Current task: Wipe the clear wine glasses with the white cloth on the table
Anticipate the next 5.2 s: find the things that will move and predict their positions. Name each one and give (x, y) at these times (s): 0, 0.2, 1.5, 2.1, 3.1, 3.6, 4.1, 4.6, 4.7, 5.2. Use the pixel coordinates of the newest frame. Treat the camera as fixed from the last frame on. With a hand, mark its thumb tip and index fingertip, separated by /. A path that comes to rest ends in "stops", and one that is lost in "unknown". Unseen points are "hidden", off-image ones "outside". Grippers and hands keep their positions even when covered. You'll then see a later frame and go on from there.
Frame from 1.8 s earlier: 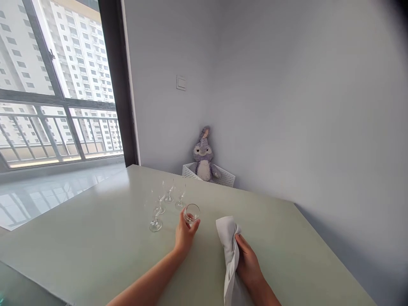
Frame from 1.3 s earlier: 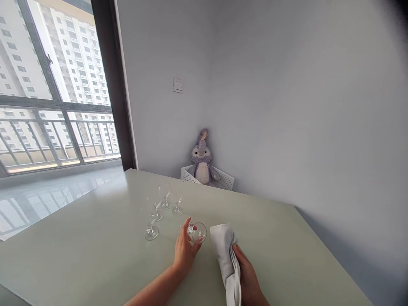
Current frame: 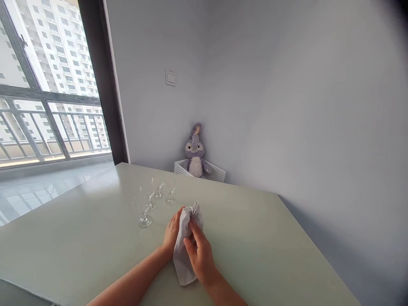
white cloth: (184, 247) (189, 251) (200, 252) (196, 249) (197, 252) (193, 249) (200, 246) (209, 228) (209, 221) (205, 216)
clear wine glass: (187, 216) (190, 222) (192, 223) (192, 223) (192, 221) (192, 222) (196, 225) (196, 239) (196, 237) (193, 225)
left hand: (187, 224)/(186, 209) (186, 225)/(189, 212) (192, 218)/(194, 220) (193, 220)/(194, 221) (193, 221)/(197, 218) (194, 220)/(197, 219) (194, 228)/(197, 224) (196, 241)/(200, 252) (194, 237)/(200, 249) (193, 225)/(191, 235)
right hand: (190, 237)/(191, 222) (190, 239)/(189, 228) (199, 235)/(199, 239) (200, 236)/(199, 240) (207, 228)/(200, 233) (203, 229)/(199, 233) (206, 227)/(202, 232) (216, 236)/(211, 245) (217, 228)/(209, 234) (202, 244)/(196, 222)

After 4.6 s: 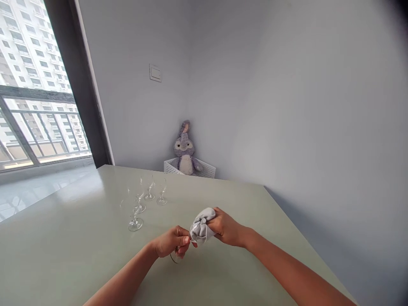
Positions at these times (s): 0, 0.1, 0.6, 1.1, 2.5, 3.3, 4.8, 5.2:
white cloth: (203, 224) (202, 217) (198, 213) (199, 209) (188, 244) (190, 237) (196, 238) (200, 239)
clear wine glass: (191, 236) (190, 234) (186, 223) (195, 219) (193, 215) (252, 201) stops
clear wine glass: (162, 191) (162, 191) (162, 191) (162, 191) (162, 191) (162, 191) hidden (176, 194)
left hand: (190, 238)/(194, 249) (188, 234)/(195, 246) (187, 222)/(185, 233) (189, 227)/(191, 217) (186, 228)/(192, 219) (171, 209)/(173, 209) unknown
right hand: (210, 231)/(206, 240) (211, 222)/(202, 229) (197, 240)/(190, 219) (201, 201)/(197, 208) (183, 229)/(180, 233) (246, 206)/(246, 212) (206, 224)/(210, 228) (210, 229)/(210, 228)

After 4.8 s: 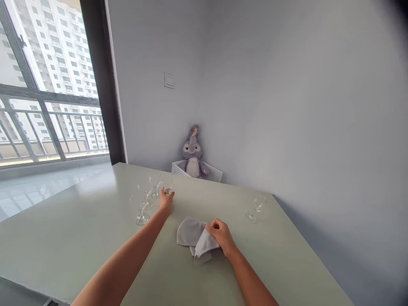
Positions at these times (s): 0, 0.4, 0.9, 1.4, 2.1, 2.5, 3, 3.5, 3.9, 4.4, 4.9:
white cloth: (198, 238) (201, 239) (219, 222) (203, 236) (199, 241) (204, 240) (215, 220) (211, 221) (209, 227) (203, 238) (201, 232)
clear wine glass: hidden (182, 193) (187, 204) (192, 210) (194, 215) (195, 214) (195, 212) (196, 214) stops
right hand: (208, 225)/(212, 229) (211, 230)/(211, 229) (221, 225)/(219, 216) (201, 230)/(200, 218) (199, 234)/(197, 215) (206, 228)/(200, 216) (228, 213)/(225, 205) (206, 227)/(206, 224) (214, 219)/(214, 223) (213, 220)/(213, 225) (208, 225)/(204, 220)

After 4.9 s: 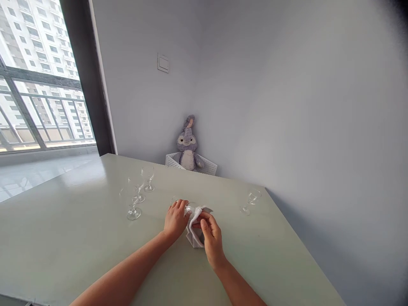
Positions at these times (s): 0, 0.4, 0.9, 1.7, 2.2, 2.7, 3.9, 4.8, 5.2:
white cloth: (196, 228) (196, 227) (193, 235) (201, 231) (187, 245) (191, 231) (191, 229) (197, 231) (216, 215)
clear wine glass: (190, 210) (191, 211) (191, 209) (201, 203) (192, 208) (194, 207) (193, 207) (199, 216) (198, 211)
left hand: (188, 211)/(189, 204) (188, 215)/(192, 207) (188, 212)/(189, 206) (189, 206)/(188, 204) (191, 205)/(195, 205) (191, 203)/(195, 199) (193, 207)/(195, 207) (196, 222)/(200, 209) (195, 215)/(197, 209)
right hand: (204, 220)/(199, 215) (200, 223)/(195, 217) (202, 221)/(198, 214) (212, 212)/(209, 219) (196, 226)/(194, 231) (204, 217)/(200, 226) (203, 218)/(198, 223) (203, 226)/(201, 226) (223, 215)/(215, 205)

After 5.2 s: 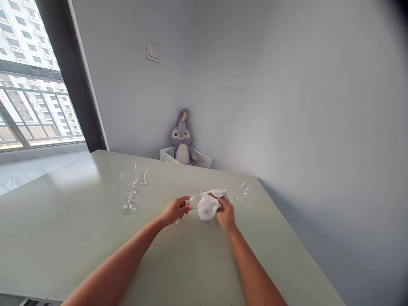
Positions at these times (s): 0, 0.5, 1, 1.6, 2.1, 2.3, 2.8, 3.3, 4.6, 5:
white cloth: (210, 205) (206, 200) (205, 219) (194, 228) (195, 216) (200, 219) (191, 237) (193, 251) (196, 240) (193, 244)
clear wine glass: (193, 202) (197, 212) (197, 203) (190, 201) (184, 198) (179, 194) (180, 196) (194, 213) (233, 188) (232, 189)
left hand: (190, 206)/(192, 201) (195, 217)/(196, 215) (196, 211)/(197, 201) (194, 205)/(194, 198) (189, 199)/(184, 193) (181, 192)/(177, 187) (189, 201)/(180, 191) (200, 222)/(194, 201) (199, 220)/(201, 212) (187, 201)/(187, 200)
right hand: (217, 204)/(209, 196) (200, 207)/(197, 206) (213, 200)/(200, 202) (189, 216)/(186, 216) (195, 210)/(196, 211) (197, 212)/(199, 217) (194, 213)/(190, 218) (189, 215)/(187, 214) (230, 195)/(230, 193) (187, 216)/(189, 220)

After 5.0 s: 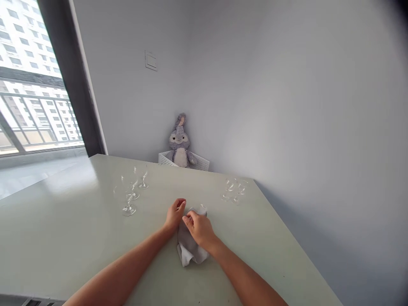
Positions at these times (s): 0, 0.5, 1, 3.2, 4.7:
white cloth: (191, 242) (197, 234) (199, 232) (191, 233) (188, 236)
clear wine glass: (126, 199) (126, 199) (127, 195) (184, 207) (189, 208)
left hand: (186, 202)/(186, 202) (130, 211)/(125, 210) (123, 202)/(132, 195) (187, 204)/(189, 204) (188, 203)/(190, 195)
right hand: (185, 216)/(187, 221) (187, 223)/(192, 224) (194, 223)/(193, 220) (186, 221)/(182, 210) (193, 216)/(190, 212)

